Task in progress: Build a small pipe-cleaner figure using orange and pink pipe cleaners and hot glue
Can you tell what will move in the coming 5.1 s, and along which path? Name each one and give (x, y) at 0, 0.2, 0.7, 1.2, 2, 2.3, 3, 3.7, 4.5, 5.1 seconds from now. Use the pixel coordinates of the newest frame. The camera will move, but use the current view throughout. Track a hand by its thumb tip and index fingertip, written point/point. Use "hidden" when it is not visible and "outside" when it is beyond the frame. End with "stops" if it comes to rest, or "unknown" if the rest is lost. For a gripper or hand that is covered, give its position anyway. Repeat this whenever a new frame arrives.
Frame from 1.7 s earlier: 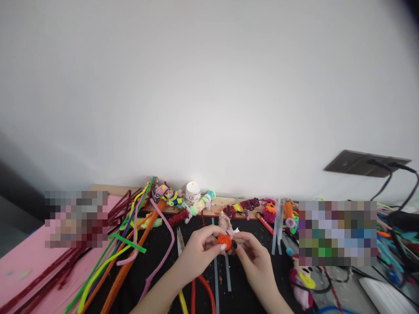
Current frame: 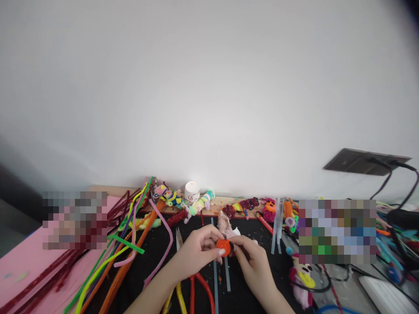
orange pipe-cleaner coil disc: (223, 248) (223, 248) (223, 249) (224, 248) (221, 254) (217, 262) (215, 235) (211, 225) stops
pale pink hot glue gun: (227, 228) (227, 228) (227, 228) (227, 228) (227, 228) (227, 228) (229, 237) (246, 230) (244, 234) (244, 234)
left hand: (225, 252)/(224, 243) (225, 252)/(223, 242) (226, 253)/(225, 246) (226, 252)/(225, 243) (222, 257)/(222, 249) (217, 266)/(219, 256) (214, 236)/(214, 227) (210, 226)/(209, 217) stops
right hand: (235, 245)/(226, 243) (235, 246)/(227, 242) (235, 245)/(228, 245) (236, 246)/(228, 246) (235, 249)/(226, 252) (231, 256)/(224, 262) (242, 248)/(233, 224) (241, 239)/(237, 227) (237, 241)/(234, 233) (237, 242)/(235, 234)

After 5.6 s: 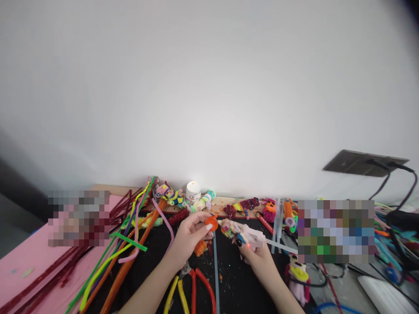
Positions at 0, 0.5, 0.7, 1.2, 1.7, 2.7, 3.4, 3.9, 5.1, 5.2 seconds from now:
orange pipe-cleaner coil disc: (211, 223) (208, 220) (208, 219) (221, 231) (228, 240) (229, 242) stops
pale pink hot glue gun: (244, 233) (238, 234) (233, 233) (229, 241) (225, 229) stops
left hand: (211, 224)/(211, 218) (209, 221)/(208, 215) (209, 221)/(207, 215) (221, 234)/(220, 227) (225, 243)/(231, 239) (219, 238)/(227, 239) (219, 239)/(226, 244) (218, 237)/(225, 243) (220, 244)/(228, 245) (220, 244)/(228, 243)
right hand: (237, 241)/(234, 230) (239, 243)/(235, 236) (243, 243)/(236, 228) (236, 249)/(231, 234) (234, 247)/(226, 244) (234, 249)/(229, 249) (233, 246)/(228, 246) (233, 247)/(228, 247) (232, 247)/(229, 254) (233, 246)/(229, 253)

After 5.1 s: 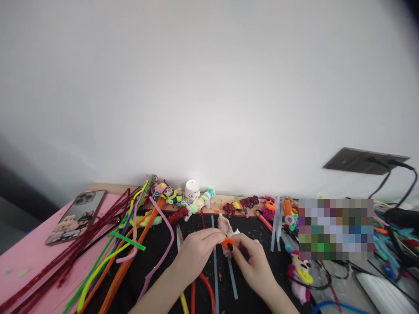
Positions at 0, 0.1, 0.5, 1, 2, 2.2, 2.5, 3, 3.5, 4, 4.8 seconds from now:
left hand: (220, 242)/(228, 243) (220, 242)/(228, 242) (221, 244)/(232, 238) (221, 245)/(233, 235) (221, 241)/(232, 234) (220, 237)/(230, 236) (220, 237)/(228, 240) (220, 238)/(226, 244) stops
right hand: (232, 245)/(229, 252) (233, 245)/(229, 251) (232, 243)/(229, 248) (232, 243)/(230, 236) (232, 243)/(230, 236) (232, 243)/(231, 238) (233, 243)/(231, 238) (232, 243)/(230, 238) (232, 245)/(228, 240) stops

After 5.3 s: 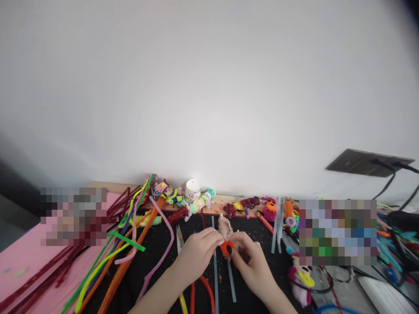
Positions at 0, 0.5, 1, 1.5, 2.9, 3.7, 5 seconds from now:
orange pipe-cleaner coil disc: (227, 248) (227, 247) (235, 232) (220, 219) (218, 225) stops
left hand: (219, 240)/(225, 246) (218, 239)/(225, 243) (215, 232)/(220, 222) (212, 228)/(213, 211) (210, 230)/(213, 235) (212, 230)/(215, 219) (211, 230)/(216, 216)
right hand: (232, 248)/(227, 244) (231, 247)/(229, 242) (240, 233)/(240, 228) (224, 218)/(225, 215) (221, 225)/(222, 222) (223, 225)/(223, 221) (221, 228)/(222, 220)

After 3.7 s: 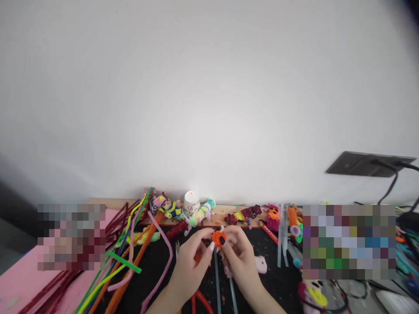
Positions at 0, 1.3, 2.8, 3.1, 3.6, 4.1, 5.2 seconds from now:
orange pipe-cleaner coil disc: (219, 238) (218, 239) (210, 239) (213, 237) (215, 239) (216, 243) (221, 229)
orange pipe-cleaner tube: hidden hidden (203, 244) (205, 241) (208, 242) (207, 245) (217, 238)
left hand: (212, 245)/(214, 233) (211, 245)/(215, 229) (210, 248)/(208, 231) (208, 246)/(210, 228) (209, 246)/(214, 234) (207, 248)/(207, 245) (213, 247)/(215, 234)
right hand: (223, 239)/(223, 235) (221, 243)/(222, 233) (222, 252)/(212, 242) (220, 247)/(213, 243) (219, 245)/(213, 234) (220, 249)/(217, 239) (227, 241)/(221, 224)

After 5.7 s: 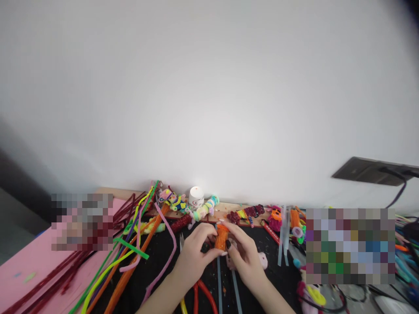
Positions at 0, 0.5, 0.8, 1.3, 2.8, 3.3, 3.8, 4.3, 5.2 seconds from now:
orange pipe-cleaner coil disc: (223, 228) (223, 233) (224, 233) (234, 221) (227, 227) (220, 230) (220, 233) (223, 231) (201, 258)
orange pipe-cleaner tube: (221, 240) (222, 246) (223, 246) (215, 231) (217, 229) (215, 237) (215, 239) (203, 225) (201, 218)
left hand: (222, 249)/(219, 238) (222, 256)/(223, 229) (223, 255)/(227, 227) (220, 240)/(214, 216) (219, 236)/(214, 225) (223, 245)/(213, 235) (223, 246)/(213, 238) (206, 222)/(201, 222) (200, 219)/(198, 214)
right hand: (230, 244)/(223, 223) (230, 245)/(229, 229) (231, 236)/(229, 231) (239, 229)/(240, 225) (232, 234)/(233, 230) (228, 239)/(226, 234) (225, 240)/(224, 236) (227, 238)/(230, 236) (209, 265)/(203, 268)

